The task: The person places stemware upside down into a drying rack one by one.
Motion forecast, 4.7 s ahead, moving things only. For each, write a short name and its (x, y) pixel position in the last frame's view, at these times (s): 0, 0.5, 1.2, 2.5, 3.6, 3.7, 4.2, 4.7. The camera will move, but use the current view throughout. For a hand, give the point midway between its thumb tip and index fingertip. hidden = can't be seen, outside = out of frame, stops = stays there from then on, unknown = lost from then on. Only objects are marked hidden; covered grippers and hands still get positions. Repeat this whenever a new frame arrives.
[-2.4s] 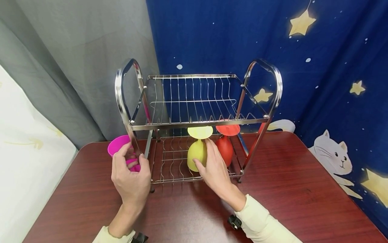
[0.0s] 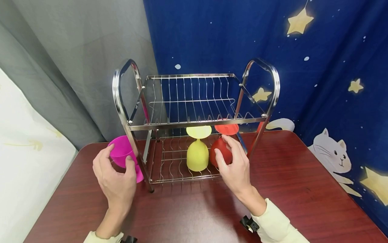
magenta plastic goblet: (124, 155) (124, 155) (124, 155) (124, 156) (120, 158) (120, 159) (121, 162) (119, 163)
left hand: (116, 152) (115, 151) (114, 153) (117, 153) (114, 154) (114, 154) (113, 156) (110, 158)
right hand: (216, 144) (227, 142) (243, 138) (256, 138) (253, 136) stops

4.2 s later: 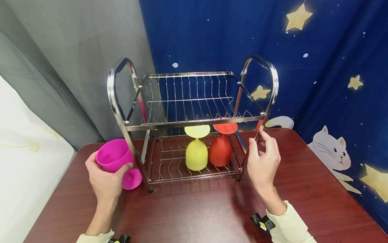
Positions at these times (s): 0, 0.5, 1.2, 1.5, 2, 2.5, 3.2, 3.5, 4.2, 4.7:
magenta plastic goblet: (118, 163) (116, 164) (117, 163) (116, 165) (118, 167) (117, 171) (120, 177) (120, 180) (130, 184) (141, 184)
left hand: (111, 157) (107, 159) (108, 159) (107, 159) (107, 163) (107, 168) (109, 174) (108, 177) (118, 180) (129, 181)

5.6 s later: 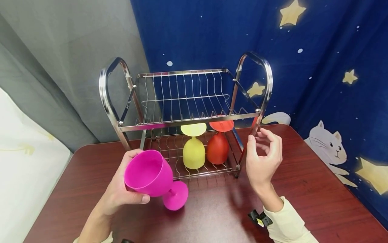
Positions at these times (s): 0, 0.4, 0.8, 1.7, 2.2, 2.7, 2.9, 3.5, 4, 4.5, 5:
magenta plastic goblet: (154, 178) (160, 174) (166, 171) (174, 166) (180, 165) (181, 165) (183, 165) (184, 165) (186, 164) (188, 166) (190, 170)
left hand: (143, 174) (148, 170) (154, 168) (161, 163) (166, 163) (168, 163) (170, 162) (172, 164) (168, 161) (169, 163) (180, 171)
right hand: (253, 133) (250, 136) (234, 141) (199, 162) (191, 167) (186, 168) (186, 168) (185, 168) (186, 167) (188, 167) (186, 172)

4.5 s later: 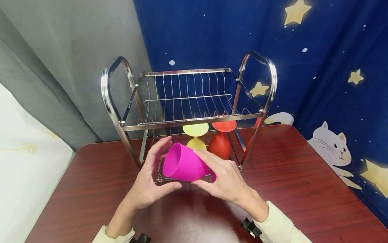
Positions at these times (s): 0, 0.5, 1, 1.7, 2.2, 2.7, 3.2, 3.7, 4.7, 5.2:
magenta plastic goblet: (190, 166) (192, 171) (194, 176) (194, 178) (194, 179) (194, 177) (196, 176) (197, 169) (186, 163) (175, 157)
left hand: (171, 164) (182, 171) (187, 176) (189, 178) (187, 176) (186, 179) (185, 178) (183, 173) (176, 169) (169, 164)
right hand: (189, 168) (187, 172) (188, 176) (189, 177) (188, 177) (189, 182) (191, 176) (212, 151) (253, 126) (254, 126)

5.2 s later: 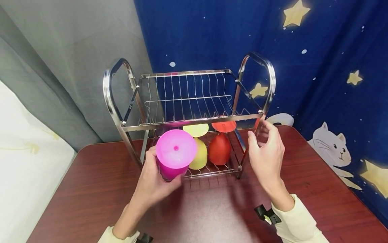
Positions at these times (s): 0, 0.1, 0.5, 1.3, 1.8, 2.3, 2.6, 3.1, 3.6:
magenta plastic goblet: (175, 157) (174, 156) (171, 157) (168, 154) (167, 150) stops
left hand: (169, 164) (169, 162) (171, 160) (166, 157) (166, 155) (166, 154) (166, 154) (164, 152) (163, 152)

